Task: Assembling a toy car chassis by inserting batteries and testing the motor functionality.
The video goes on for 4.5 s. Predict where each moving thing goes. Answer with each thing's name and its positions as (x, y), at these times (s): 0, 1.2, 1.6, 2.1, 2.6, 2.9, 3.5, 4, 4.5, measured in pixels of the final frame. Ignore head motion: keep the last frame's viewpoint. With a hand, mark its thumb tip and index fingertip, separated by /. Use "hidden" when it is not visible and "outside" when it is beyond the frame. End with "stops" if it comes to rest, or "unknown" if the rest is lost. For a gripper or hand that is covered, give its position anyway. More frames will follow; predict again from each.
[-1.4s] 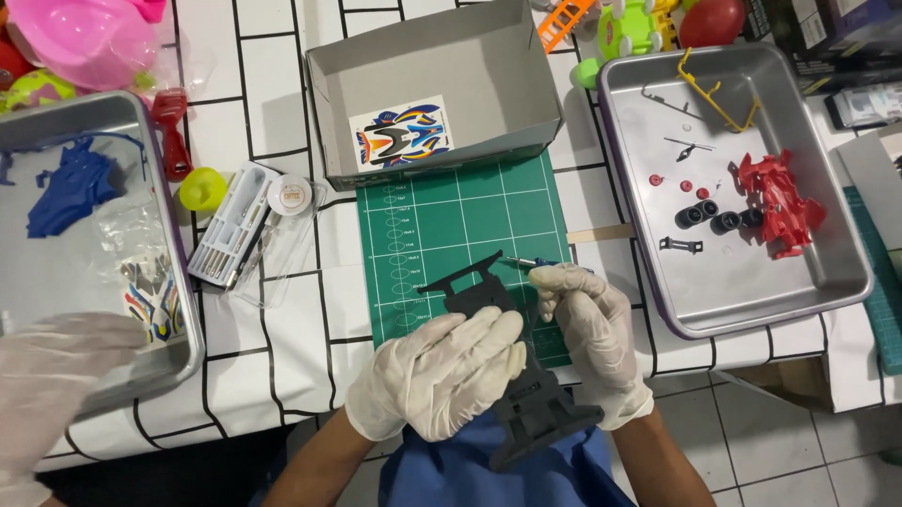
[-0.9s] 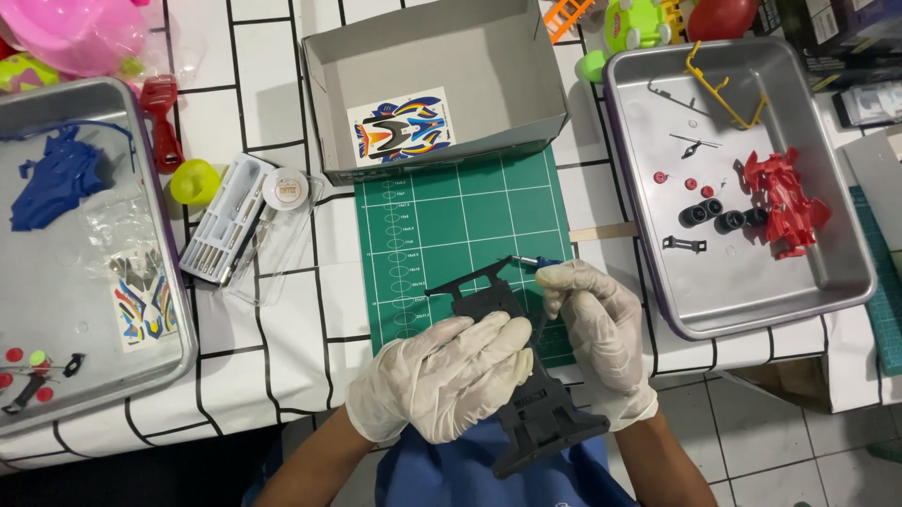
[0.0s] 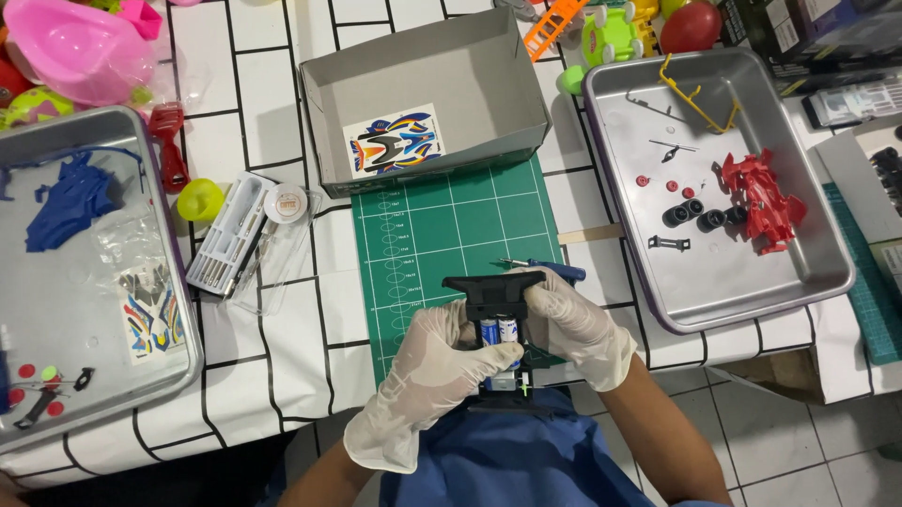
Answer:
black toy car chassis: (498, 342) (519, 385) (522, 387) (507, 359) (502, 357) (482, 322) (483, 318) (474, 311) (473, 310)
blue and white AA battery: (489, 335) (509, 376) (510, 377) (497, 351) (490, 348) (473, 322) (477, 324) (473, 321) (469, 318)
blue and white AA battery: (507, 332) (530, 376) (532, 377) (516, 354) (509, 347) (490, 321) (490, 316) stops
left hand: (523, 348)/(515, 313) (546, 394)/(534, 361) (545, 395)/(529, 377) (521, 357)/(525, 327) (515, 354)/(515, 321) (484, 322)/(489, 302) (484, 330)/(478, 299) (472, 318)/(470, 288) (473, 314)/(472, 278)
right hand: (531, 293)/(478, 293) (560, 341)/(501, 315) (531, 345)/(524, 326) (561, 294)/(551, 319) (521, 320)/(560, 337) (505, 339)/(505, 300) (490, 320)/(500, 298) (483, 307)/(488, 302) (503, 302)/(498, 297)

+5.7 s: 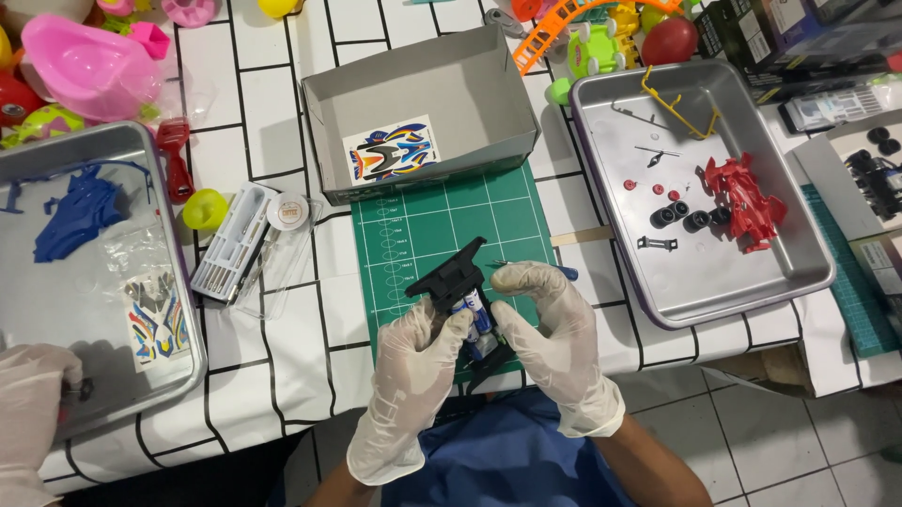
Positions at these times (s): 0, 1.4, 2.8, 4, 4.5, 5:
black toy car chassis: (468, 310) (453, 303) (434, 274) (457, 278) (452, 272) (453, 263)
blue and white AA battery: (465, 317) (451, 301) (441, 285) hidden hidden (71, 356)
blue and white AA battery: (479, 313) hidden hidden hidden hidden (110, 349)
left hand: (467, 313)/(465, 278) (444, 285)/(453, 287) (437, 267)/(426, 248) (455, 272)/(447, 247) (445, 266)/(433, 237) (455, 242)/(452, 229)
right hand: (499, 306)/(503, 281) (521, 266)/(500, 242) (427, 287)/(434, 272) (50, 337)/(60, 339) (95, 324)/(75, 333) (516, 231)/(491, 216)

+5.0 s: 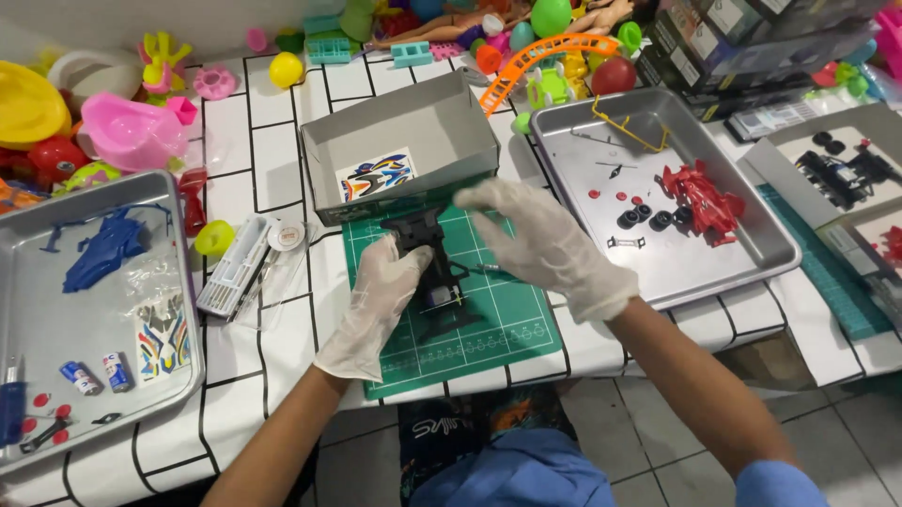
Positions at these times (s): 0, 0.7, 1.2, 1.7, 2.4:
left hand: (433, 249)/(431, 240) (430, 243)/(402, 225) (431, 247)/(403, 222) (429, 240)/(415, 226) (410, 240)/(411, 235)
right hand: (476, 220)/(451, 207) (465, 274)/(462, 269) (463, 278)/(463, 278) (479, 270)/(469, 261) (651, 170)/(644, 154)

